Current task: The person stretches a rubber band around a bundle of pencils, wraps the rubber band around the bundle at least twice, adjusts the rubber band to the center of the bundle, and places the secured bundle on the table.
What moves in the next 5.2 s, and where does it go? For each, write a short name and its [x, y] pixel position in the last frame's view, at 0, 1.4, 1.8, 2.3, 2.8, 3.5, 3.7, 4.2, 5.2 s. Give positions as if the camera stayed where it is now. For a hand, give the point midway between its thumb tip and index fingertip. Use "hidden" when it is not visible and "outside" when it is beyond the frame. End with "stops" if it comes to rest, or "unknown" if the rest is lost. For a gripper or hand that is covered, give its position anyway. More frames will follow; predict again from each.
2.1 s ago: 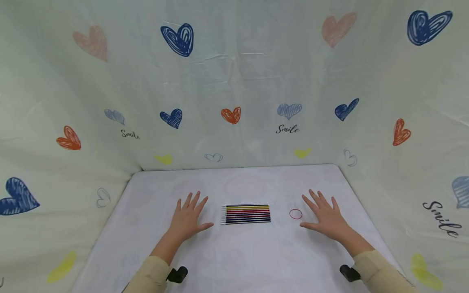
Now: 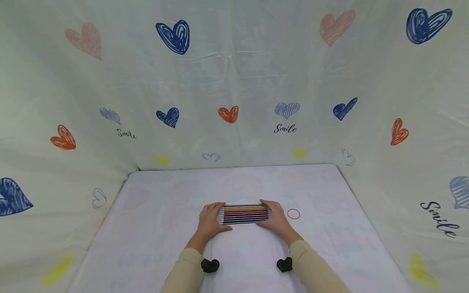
bundle of colored pencils: [244, 214] [243, 221] [243, 222] [245, 223] [245, 225] [246, 224] stops
left hand: [225, 217] [227, 224] [226, 225] [227, 227] [226, 231] [226, 232] [226, 230] [227, 229] [233, 234]
right hand: [256, 213] [255, 223] [255, 224] [255, 227] [256, 231] [258, 234] [258, 234] [260, 232] [254, 231]

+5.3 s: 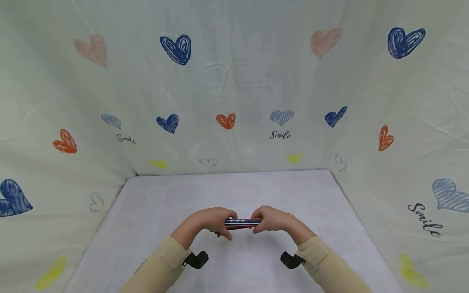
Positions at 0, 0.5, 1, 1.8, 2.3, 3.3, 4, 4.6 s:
left hand: [231, 236] [234, 239] [232, 234] [228, 232] [232, 232] [233, 227] [225, 228] [233, 231]
right hand: [250, 233] [249, 233] [246, 225] [247, 216] [248, 213] [250, 216] [269, 221] [259, 217]

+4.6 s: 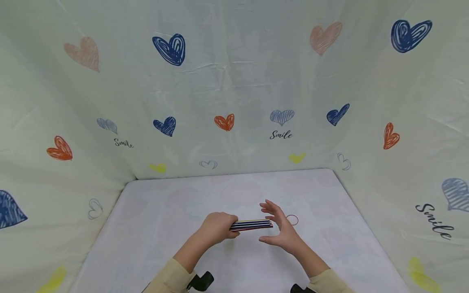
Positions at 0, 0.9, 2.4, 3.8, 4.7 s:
bundle of colored pencils: [244, 225] [249, 225] [231, 228] [229, 230] [230, 231]
left hand: [234, 236] [241, 235] [222, 239] [223, 242] [223, 243]
right hand: [260, 221] [258, 216] [286, 222] [296, 226] [294, 228]

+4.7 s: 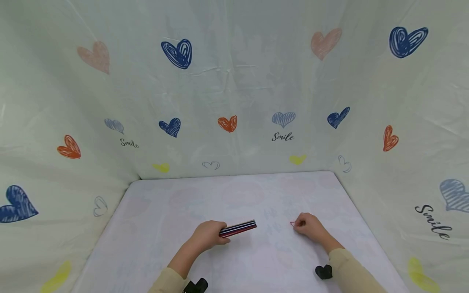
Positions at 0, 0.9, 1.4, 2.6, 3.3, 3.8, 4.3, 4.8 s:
bundle of colored pencils: [232, 230] [234, 229] [233, 226] [239, 220] [240, 216] [237, 210] [241, 210] [243, 209]
red rubber band: [293, 223] [282, 215] [274, 210] [260, 211] [261, 213] [256, 217] [259, 213] [262, 211]
left hand: [225, 242] [226, 240] [226, 237] [230, 230] [229, 225] [230, 221] [235, 224] [240, 221]
right hand: [295, 229] [282, 223] [270, 220] [254, 220] [255, 220] [251, 238] [249, 227] [258, 216]

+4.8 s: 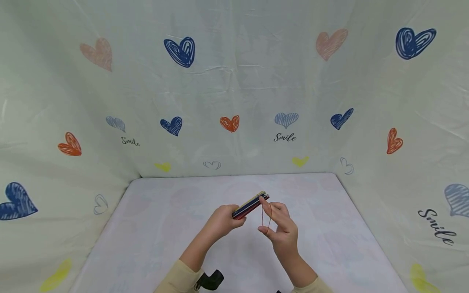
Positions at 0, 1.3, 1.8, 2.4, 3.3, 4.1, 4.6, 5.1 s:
bundle of colored pencils: [244, 210] [238, 212] [239, 215] [241, 222] stops
red rubber band: [265, 213] [262, 205] [263, 213] [261, 224] stops
left hand: [241, 222] [227, 214] [227, 215] [229, 218] [230, 229] [237, 232] stops
right hand: [260, 218] [265, 206] [262, 214] [260, 222] [263, 225] [253, 226] [257, 226] [257, 224]

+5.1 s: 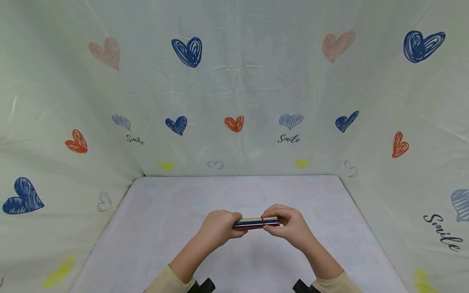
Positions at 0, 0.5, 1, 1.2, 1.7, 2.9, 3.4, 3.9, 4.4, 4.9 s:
left hand: [239, 232] [239, 226] [245, 227] [247, 230] [245, 231] [241, 222] stops

